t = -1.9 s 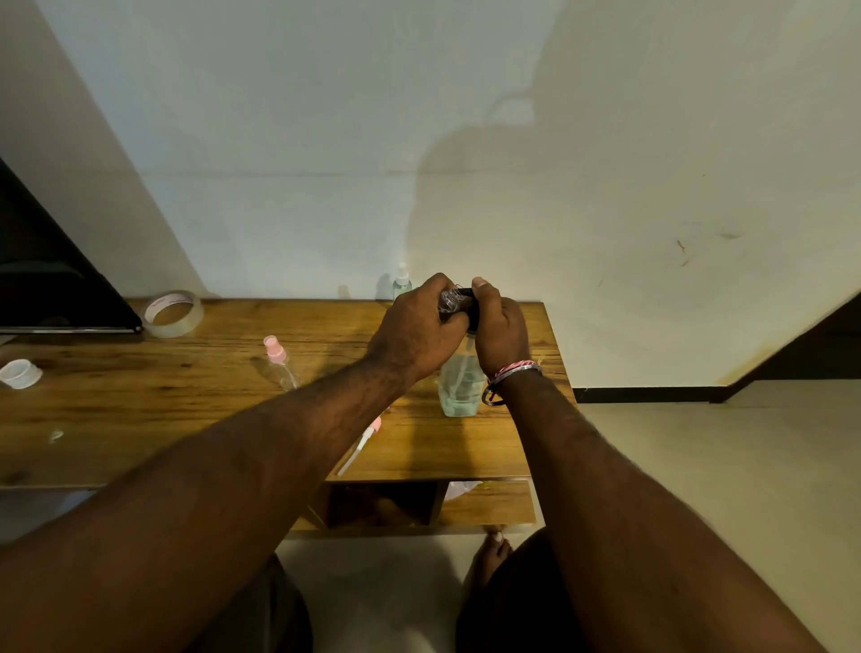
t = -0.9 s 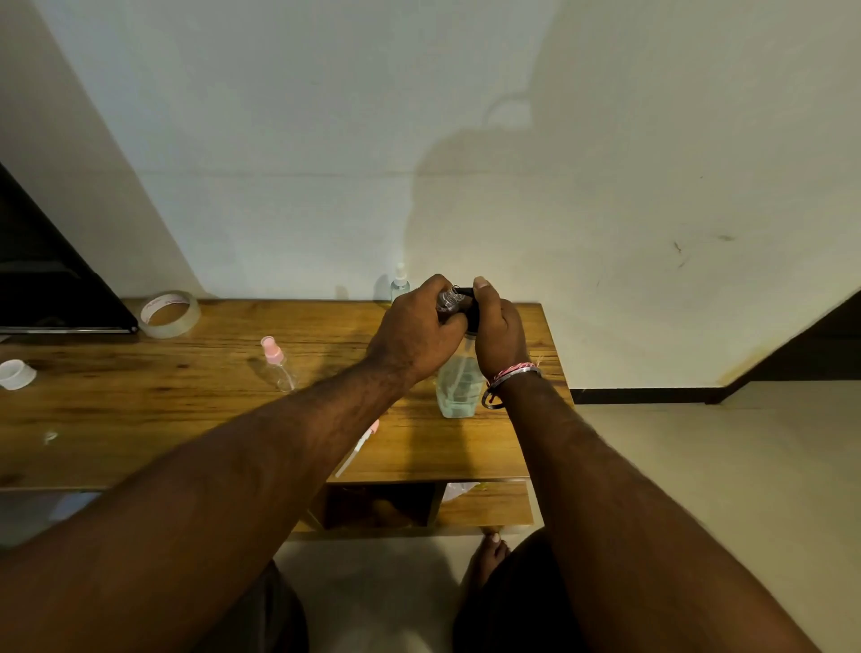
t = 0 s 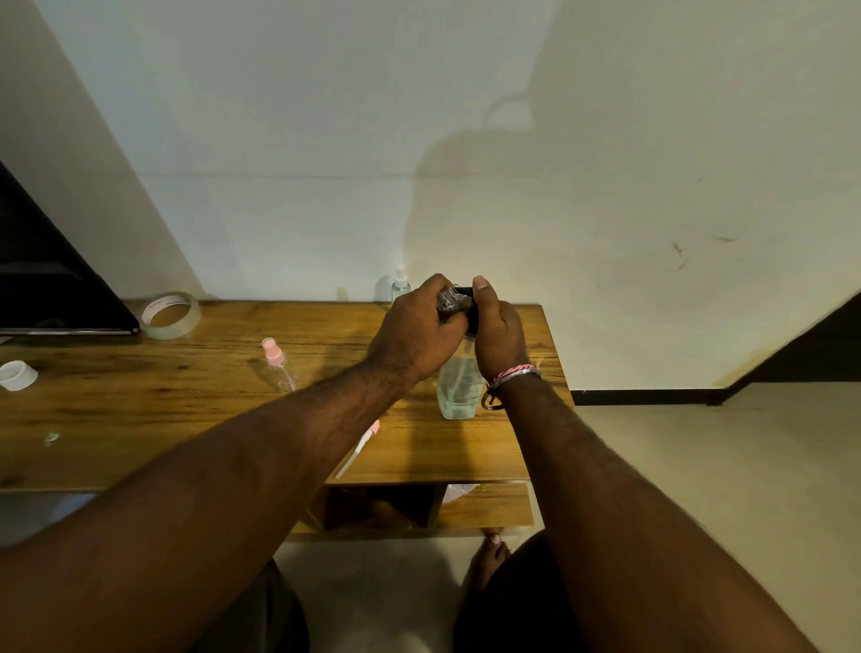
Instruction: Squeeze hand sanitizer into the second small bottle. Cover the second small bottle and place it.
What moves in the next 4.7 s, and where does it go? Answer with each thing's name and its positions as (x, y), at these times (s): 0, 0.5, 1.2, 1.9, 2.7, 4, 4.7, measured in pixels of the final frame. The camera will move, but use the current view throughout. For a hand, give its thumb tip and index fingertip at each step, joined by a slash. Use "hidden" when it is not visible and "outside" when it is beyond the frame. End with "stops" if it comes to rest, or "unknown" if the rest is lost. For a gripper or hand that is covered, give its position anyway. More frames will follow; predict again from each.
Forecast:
small clear bottle: (447, 302) (448, 305) (448, 303) (435, 313) (323, 396) (334, 438) (346, 444)
pink pump cap with tube: (371, 431) (371, 431) (371, 431) (371, 431) (371, 431) (381, 381) (388, 382)
left hand: (461, 309)/(457, 300) (461, 313)/(457, 303) (463, 311)/(458, 299) (448, 324)/(444, 317) (341, 404)/(334, 392) (348, 443)/(339, 423) (362, 451)/(357, 439)
right hand: (479, 279)/(451, 315) (480, 284)/(455, 317) (482, 282)/(453, 312) (474, 269)/(458, 291) (348, 374)/(346, 367) (375, 386)/(386, 374) (380, 388)/(391, 376)

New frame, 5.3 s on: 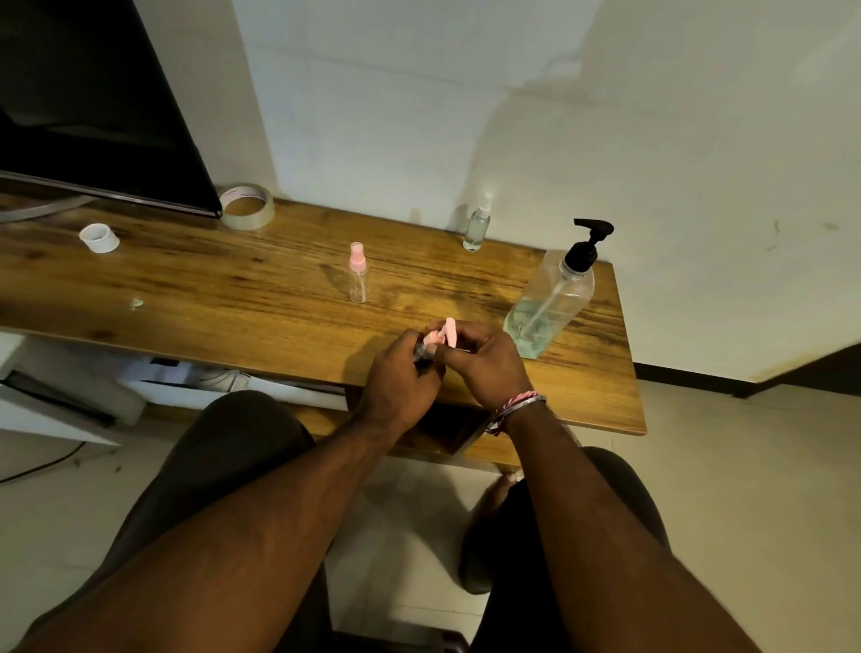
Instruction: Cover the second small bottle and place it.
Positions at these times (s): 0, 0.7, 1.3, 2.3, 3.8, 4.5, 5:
small clear bottle: (422, 355) (429, 352) (431, 358) (430, 354) (440, 343) (443, 347) (457, 364)
pink pump cap with tube: (440, 337) (447, 326) (450, 327) (450, 321) (457, 316) (460, 314) (473, 309)
left hand: (439, 360)/(437, 338) (446, 356)/(446, 340) (448, 360)/(446, 340) (447, 351)/(445, 336) (461, 346)/(459, 325) (460, 351)/(461, 347) (473, 351)/(475, 349)
right hand: (431, 348)/(431, 332) (434, 334)/(441, 336) (431, 338)/(451, 346) (428, 331)/(441, 332) (446, 326)/(443, 317) (444, 323)/(436, 318) (462, 314)/(444, 315)

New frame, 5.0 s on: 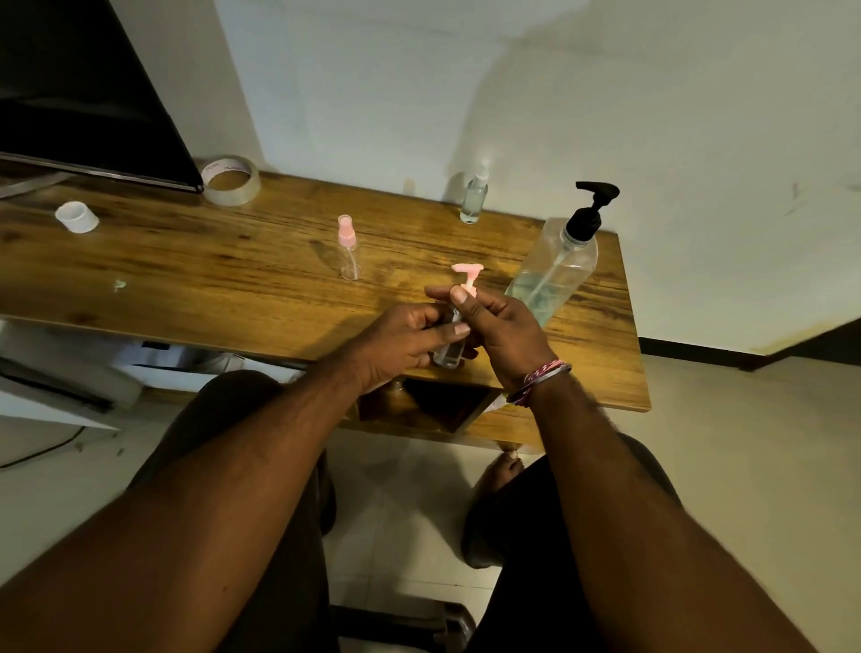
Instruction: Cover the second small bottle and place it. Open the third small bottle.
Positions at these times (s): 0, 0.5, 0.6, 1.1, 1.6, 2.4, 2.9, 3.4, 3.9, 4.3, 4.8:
small clear bottle: (451, 342) (451, 333) (451, 336) (443, 319) (445, 308) (430, 194) (425, 190) stops
pink pump cap with tube: (467, 283) (472, 277) (471, 280) (456, 282) (446, 276) (437, 166) (427, 160) stops
small spray bottle with pink top: (347, 248) (347, 248) (347, 248) (347, 248) (347, 248) (347, 248) (347, 248) (347, 248) (347, 248) (347, 250) (434, 286)
left hand: (468, 328)/(471, 326) (460, 323)/(469, 309) (463, 325)/(470, 313) (454, 315)/(448, 294) (443, 307)/(439, 287) (406, 211)/(400, 189) (404, 205)/(399, 193) (403, 226)/(408, 212) (352, 282)/(350, 273) (352, 258)/(349, 252) (433, 307)/(424, 302)
right hand: (455, 289)/(437, 291) (457, 285)/(446, 289) (455, 290)/(447, 293) (448, 299)/(442, 288) (438, 310)/(449, 279) (427, 191)/(433, 178) (416, 194)/(423, 177) (414, 222)/(432, 205) (368, 275)/(375, 246) (340, 259)/(348, 246) (419, 291)/(428, 285)

